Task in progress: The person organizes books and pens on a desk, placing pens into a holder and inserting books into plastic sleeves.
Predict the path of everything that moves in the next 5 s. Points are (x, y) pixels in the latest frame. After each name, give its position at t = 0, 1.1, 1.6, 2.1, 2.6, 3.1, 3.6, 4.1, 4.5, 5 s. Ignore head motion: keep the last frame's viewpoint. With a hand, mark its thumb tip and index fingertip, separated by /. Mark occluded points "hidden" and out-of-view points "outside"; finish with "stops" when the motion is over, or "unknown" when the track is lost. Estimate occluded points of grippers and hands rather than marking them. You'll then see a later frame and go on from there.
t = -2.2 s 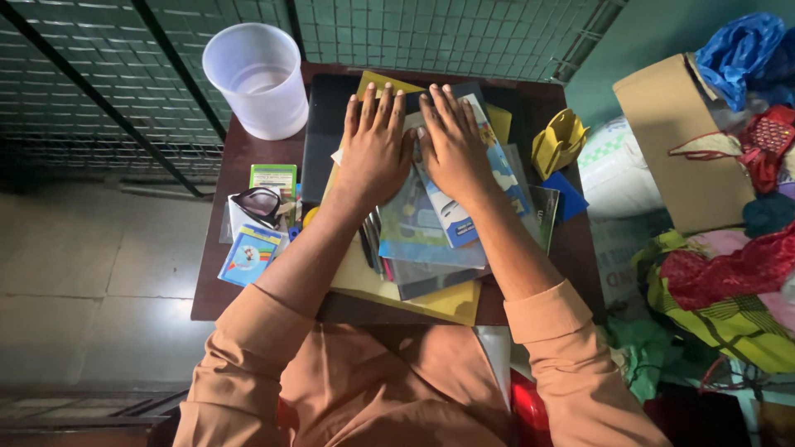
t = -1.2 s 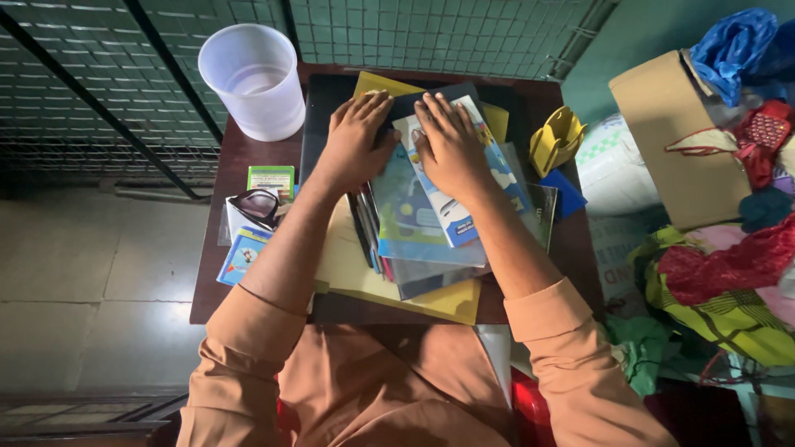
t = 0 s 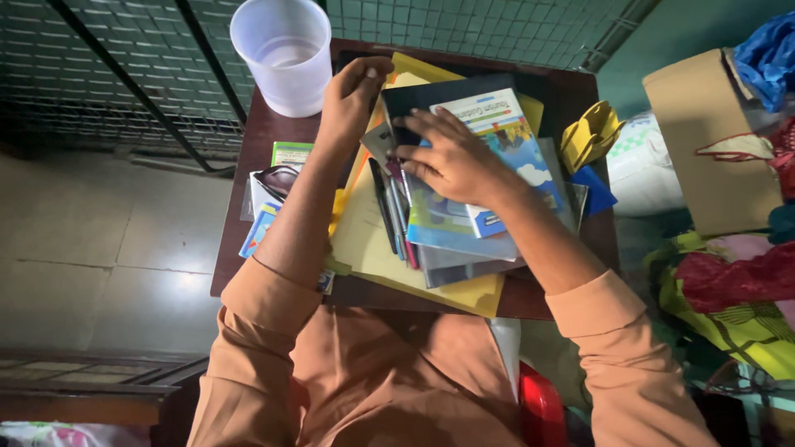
black pen: (383, 206) (383, 206) (391, 221) (395, 219) (414, 146) (462, 79) (457, 83) (524, 65) (507, 102) (473, 93)
grey pen with pink cap: (405, 233) (405, 233) (406, 240) (407, 232) (370, 127) (449, 65) (439, 54) (391, 41) (408, 45) (390, 40)
white pen with blue clip: (396, 221) (396, 221) (399, 236) (402, 232) (388, 130) (462, 66) (449, 50) (401, 39) (419, 42) (397, 38)
Tourism Guidance booklet: (499, 155) (513, 158) (513, 158) (513, 158) (513, 158) (513, 158) (513, 158) (513, 158) (491, 147) (464, 137)
clear plastic sleeve: (450, 205) (469, 188) (468, 189) (468, 189) (468, 189) (468, 189) (468, 189) (468, 189) (467, 183) (444, 178)
light blue picture book: (447, 221) (457, 171) (466, 213) (466, 213) (466, 213) (466, 213) (466, 213) (466, 213) (468, 211) (445, 209)
dark navy notebook: (466, 263) (473, 262) (474, 267) (474, 267) (474, 267) (474, 267) (474, 267) (474, 267) (472, 262) (451, 251)
left hand: (375, 73)/(388, 68) (372, 68)/(385, 63) (369, 69)/(384, 63) (372, 73)/(386, 68) (372, 69)/(388, 64) (411, 79)/(417, 97) (432, 111)/(434, 110) (410, 80)/(418, 89) (417, 88)/(423, 96) (396, 94)/(396, 73)
right hand: (406, 169)/(399, 155) (408, 223)/(381, 221) (396, 212)/(377, 216) (399, 210)/(391, 216) (400, 160)/(388, 154) (446, 85)/(437, 83) (455, 77)/(441, 87) (522, 83)/(512, 76) (500, 152)/(496, 121) (484, 138)/(467, 107)

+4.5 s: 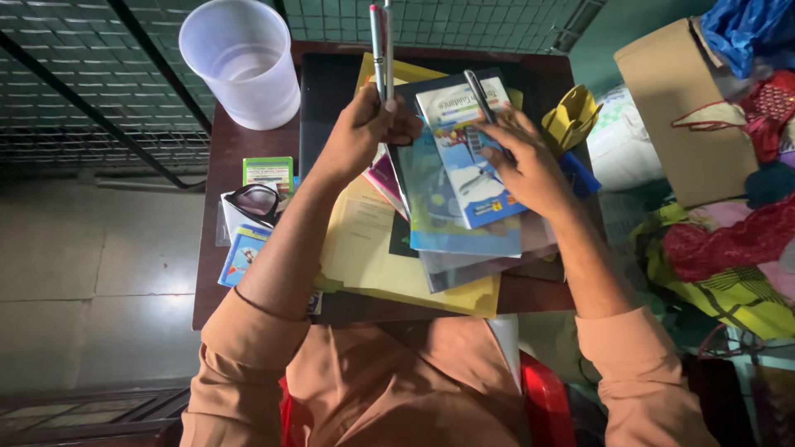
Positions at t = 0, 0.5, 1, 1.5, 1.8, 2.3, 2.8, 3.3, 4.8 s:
black pen: (484, 106) (450, 101) (464, 64) (449, 116) (446, 110) (425, 143) (428, 155) (453, 139) (458, 107)
grey pen with pink cap: (378, 56) (359, 52) (356, 60) (388, 73) (383, 79) (385, 94) (365, 86) (316, 72) (355, 79)
white pen with blue clip: (389, 52) (366, 50) (367, 55) (397, 78) (395, 79) (392, 98) (372, 90) (325, 71) (364, 78)
Tourism Guidance booklet: (473, 151) (445, 147) stops
clear plastic sleeve: (453, 192) (429, 191) (425, 196) stops
light blue picture book: (457, 221) (434, 221) stops
dark navy notebook: (467, 271) (444, 263) stops
left hand: (392, 98)/(399, 106) (372, 106)/(368, 84) (364, 81)/(377, 106) (380, 90)/(383, 116) (379, 98)/(393, 113) (403, 114)/(409, 98) (394, 111)/(387, 113) (334, 72)/(364, 87) (384, 99)/(383, 88)
right hand: (483, 155)/(476, 124) (465, 143)/(445, 113) (469, 79)/(463, 105) (447, 110)/(438, 114) (458, 104)/(443, 123) (428, 131)/(422, 152) (425, 136)/(399, 150) (456, 118)/(443, 114) (464, 108)/(450, 79)

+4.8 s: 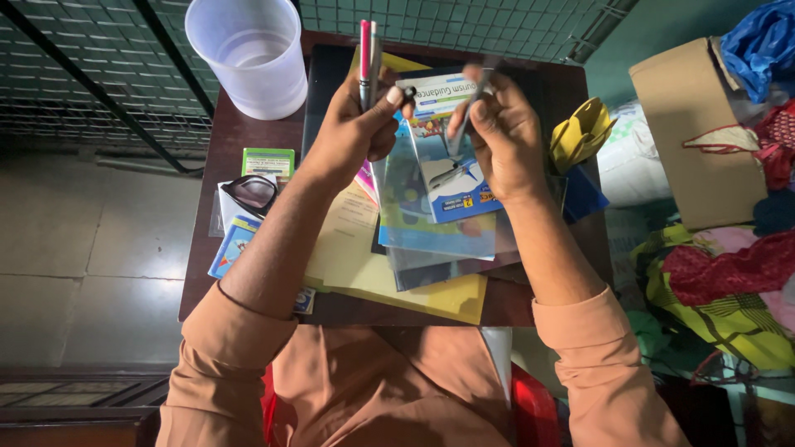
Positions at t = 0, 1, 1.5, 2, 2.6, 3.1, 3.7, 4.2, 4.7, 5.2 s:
black pen: (471, 106) (488, 94) (449, 102) (431, 94) (439, 104) (621, 91) (635, 73) (629, 72) (625, 72) (651, 59)
grey pen with pink cap: (365, 68) (395, 90) (355, 82) (340, 76) (351, 78) (398, 100) (416, 118) stops
white pen with blue clip: (375, 68) (397, 95) (366, 79) (353, 77) (364, 77) (401, 104) (412, 117) stops
yellow pen holder: (580, 134) (580, 134) (580, 134) (580, 134) (580, 134) (580, 134) (596, 100) (591, 101) stops
left hand: (395, 91)/(394, 80) (422, 116)/(423, 109) (416, 105)/(412, 93) (360, 79)/(410, 66) (385, 90)/(421, 80) (411, 121)/(421, 113) (424, 130)/(431, 123) (417, 133)/(428, 124) (422, 133)/(428, 124) (412, 133)/(414, 133)
right hand: (477, 107)/(465, 76) (504, 98)/(484, 89) (508, 97)/(479, 79) (498, 97)/(476, 111) (458, 125)/(452, 92) (612, 108)/(623, 81) (626, 81)/(636, 77) (622, 81)/(631, 78) (619, 81)/(627, 76) (638, 73)/(646, 68)

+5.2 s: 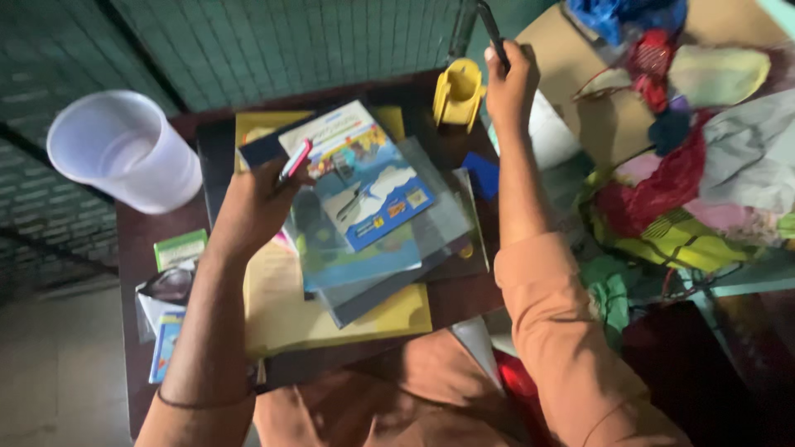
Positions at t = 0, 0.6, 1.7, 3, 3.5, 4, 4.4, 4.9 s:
black pen: (494, 37) (495, 37) (480, 58) (465, 57) stops
grey pen with pink cap: (294, 163) (316, 156) (297, 144) (285, 148) (283, 142) (300, 145) stops
white pen with blue clip: (289, 165) (312, 154) (305, 141) (299, 152) (306, 151) (344, 134) (342, 139) (337, 132)
left hand: (299, 178)/(305, 176) (316, 170)/(305, 173) (314, 155)/(315, 153) (292, 144)/(308, 141) (307, 154)/(316, 135) (317, 167)/(339, 156) (321, 169)/(341, 153) (323, 173)/(335, 155)
right hand: (488, 52)/(494, 46) (490, 38)/(492, 31) (474, 66)/(485, 66) (323, 155)/(316, 127) (324, 147)/(318, 127) (356, 116)/(365, 73) (356, 115)/(364, 77) (341, 135)/(336, 109)

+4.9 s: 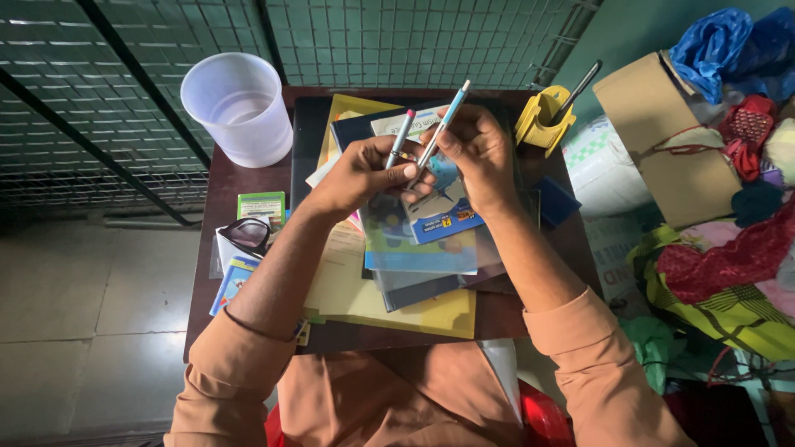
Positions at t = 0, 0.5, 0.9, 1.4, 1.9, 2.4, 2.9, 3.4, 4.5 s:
grey pen with pink cap: (399, 143) (354, 123) (360, 127) (380, 129) (358, 145) (400, 158) (425, 148) (618, 67) (576, 87)
white pen with blue clip: (439, 134) (431, 129) (403, 135) (429, 129) (413, 142) (386, 121) (386, 124) (382, 130) (381, 141)
left hand: (413, 169)/(427, 155) (363, 119)/(388, 105) (381, 134)/(395, 112) (372, 118)/(396, 100) (350, 112)/(369, 128) (382, 131)/(397, 123) (403, 146)/(403, 133) (373, 116)/(355, 96) (383, 121)/(368, 94)
right hand: (442, 138)/(443, 113) (447, 138)/(457, 130) (415, 163)/(409, 139) (432, 143)/(428, 137) (425, 154)/(419, 151) (402, 179)/(404, 151) (410, 161)/(407, 149) (600, 72)/(669, 47) (551, 106)/(599, 61)

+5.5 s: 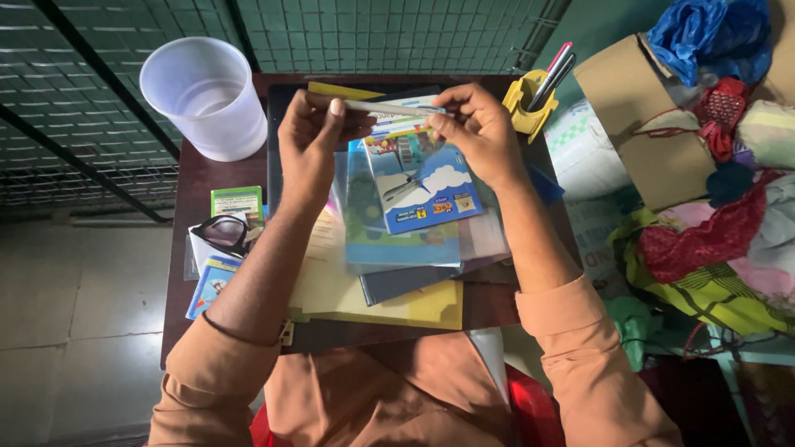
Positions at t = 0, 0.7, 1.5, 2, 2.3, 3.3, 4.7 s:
white pen with blue clip: (395, 109) (429, 107) (549, 78) (541, 79) (538, 67) (534, 75) (534, 75)
Tourism Guidance booklet: (417, 164) (417, 164) (417, 164) (417, 164) (417, 164) (420, 163) (362, 101)
left hand: (336, 102)/(338, 110) (371, 127)/(363, 120) (370, 127)/(362, 123) (371, 127)/(362, 125) (367, 125)/(359, 120) (363, 137)/(364, 130) (309, 91)/(345, 78)
right hand: (435, 121)/(437, 103) (454, 112)/(458, 90) (558, 69)/(574, 56) (544, 81)/(557, 58) (524, 79)/(531, 70) (434, 140)/(443, 114) (477, 122)/(460, 87)

